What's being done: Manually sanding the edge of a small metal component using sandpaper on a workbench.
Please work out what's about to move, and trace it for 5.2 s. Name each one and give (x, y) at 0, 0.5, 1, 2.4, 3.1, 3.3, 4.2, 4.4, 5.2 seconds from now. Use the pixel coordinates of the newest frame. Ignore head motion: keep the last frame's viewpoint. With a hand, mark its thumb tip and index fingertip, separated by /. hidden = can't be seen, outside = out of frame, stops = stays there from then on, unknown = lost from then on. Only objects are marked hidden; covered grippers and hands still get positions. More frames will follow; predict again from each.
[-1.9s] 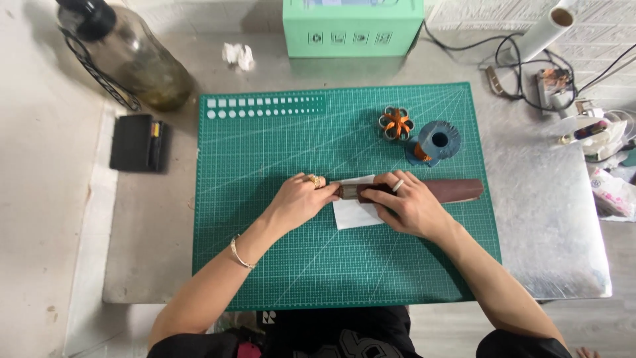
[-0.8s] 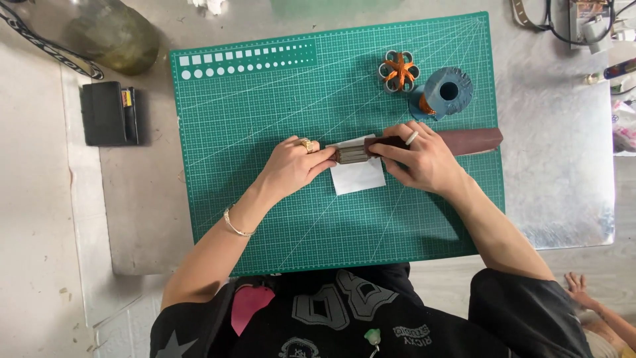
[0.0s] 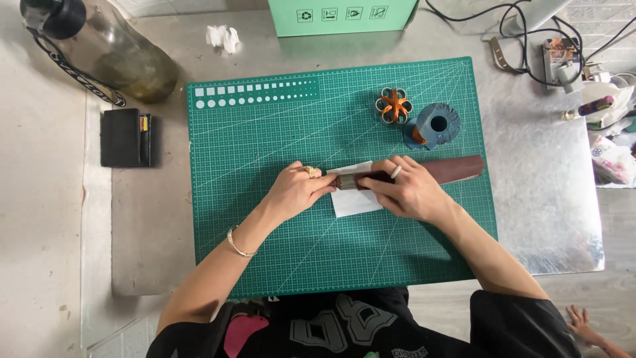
dark red sandpaper strip: (430, 172) (438, 172) (441, 172) (432, 170) (427, 166) (432, 169) (446, 169) (444, 173) (415, 172)
right hand: (373, 189)/(365, 184) (379, 191)/(369, 185) (379, 190)/(371, 183) (373, 190)/(365, 183) (368, 188)/(360, 182) (374, 187)/(366, 181) (388, 183)/(379, 178) (390, 178)/(374, 169) (359, 191)/(349, 184)

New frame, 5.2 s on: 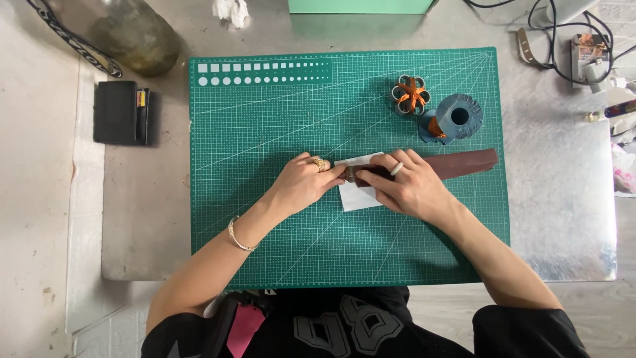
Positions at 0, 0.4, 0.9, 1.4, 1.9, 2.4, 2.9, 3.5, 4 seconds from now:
dark red sandpaper strip: (435, 166) (433, 165) (440, 165) (443, 169) (439, 169) (428, 169) (432, 169) (446, 171) (448, 172)

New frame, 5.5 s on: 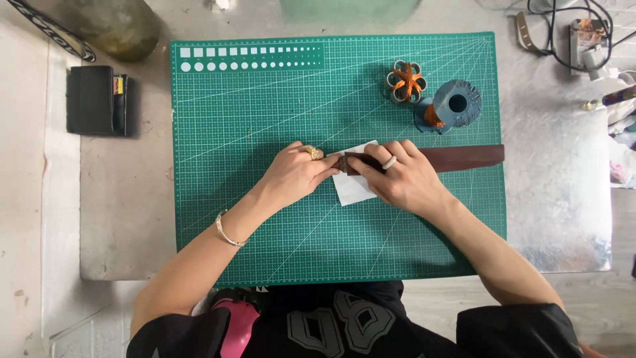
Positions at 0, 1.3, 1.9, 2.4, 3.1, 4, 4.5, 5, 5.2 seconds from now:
dark red sandpaper strip: (433, 159) (440, 161) (461, 164) (455, 162) (445, 161) (453, 159) (453, 159) (452, 156) (437, 153)
ribbed cylindrical metal component: (342, 164) (343, 163) (356, 164) (353, 163) (349, 163) (352, 162) (352, 162) (353, 161) (344, 161)
right hand: (369, 169)/(355, 161) (372, 173)/(360, 166) (394, 176)/(381, 165) (386, 177)/(372, 163) (376, 178)/(366, 169) (380, 173)/(372, 161) (384, 171)/(374, 161) (386, 169)/(373, 159) (369, 166)/(356, 159)

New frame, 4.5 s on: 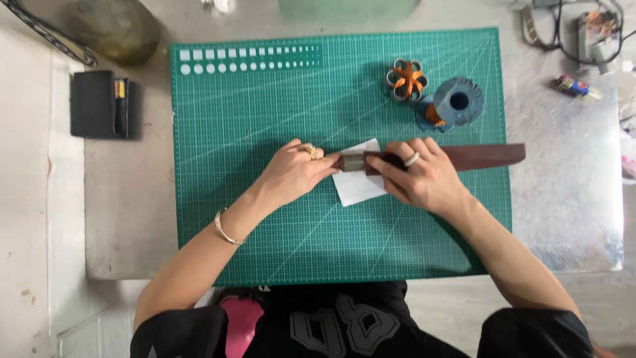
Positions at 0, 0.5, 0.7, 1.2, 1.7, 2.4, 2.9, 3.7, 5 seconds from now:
dark red sandpaper strip: (453, 157) (452, 154) (437, 152) (437, 156) (440, 159) (449, 160) stops
right hand: (384, 171)/(373, 161) (385, 169)/(372, 159) (367, 166)/(355, 159) (369, 169)/(355, 161) (368, 174)/(359, 165) (379, 174)/(367, 163) (382, 169)/(369, 155) stops

